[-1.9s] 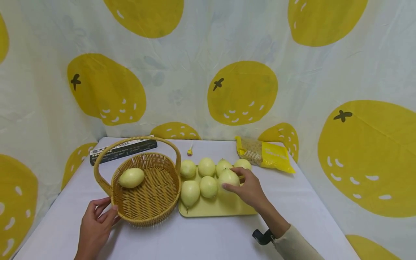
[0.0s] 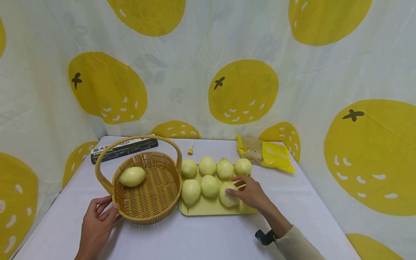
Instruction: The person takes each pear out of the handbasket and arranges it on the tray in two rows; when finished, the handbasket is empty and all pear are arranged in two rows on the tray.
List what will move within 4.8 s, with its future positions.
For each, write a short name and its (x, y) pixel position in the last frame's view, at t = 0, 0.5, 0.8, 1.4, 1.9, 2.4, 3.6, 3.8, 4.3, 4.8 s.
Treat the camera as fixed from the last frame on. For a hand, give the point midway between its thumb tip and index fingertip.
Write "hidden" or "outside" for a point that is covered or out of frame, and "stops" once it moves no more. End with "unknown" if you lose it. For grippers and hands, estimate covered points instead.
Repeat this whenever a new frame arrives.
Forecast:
pale yellow pear: (133, 176) (133, 176) (133, 176) (133, 176) (133, 176) (133, 176) (131, 177) (131, 178) (131, 181) (132, 187)
right hand: (233, 187) (226, 176) (214, 174) (182, 177) (158, 176) (141, 176) (129, 177) (130, 180) (132, 184) (131, 190)

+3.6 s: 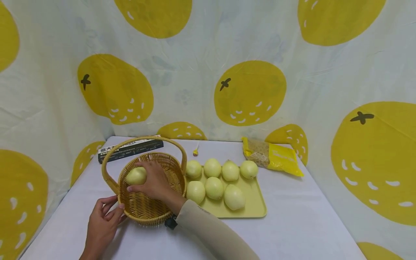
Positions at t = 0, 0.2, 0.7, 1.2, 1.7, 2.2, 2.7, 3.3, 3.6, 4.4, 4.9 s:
pale yellow pear: (136, 177) (136, 178) (137, 181) (137, 187) (132, 179) (135, 181) (158, 182) (192, 181) (208, 181) (246, 182) (257, 187)
right hand: (134, 178) (135, 180) (137, 184) (136, 190) (131, 180) (133, 182) (156, 185) (191, 184) (208, 184) (249, 183) (259, 188)

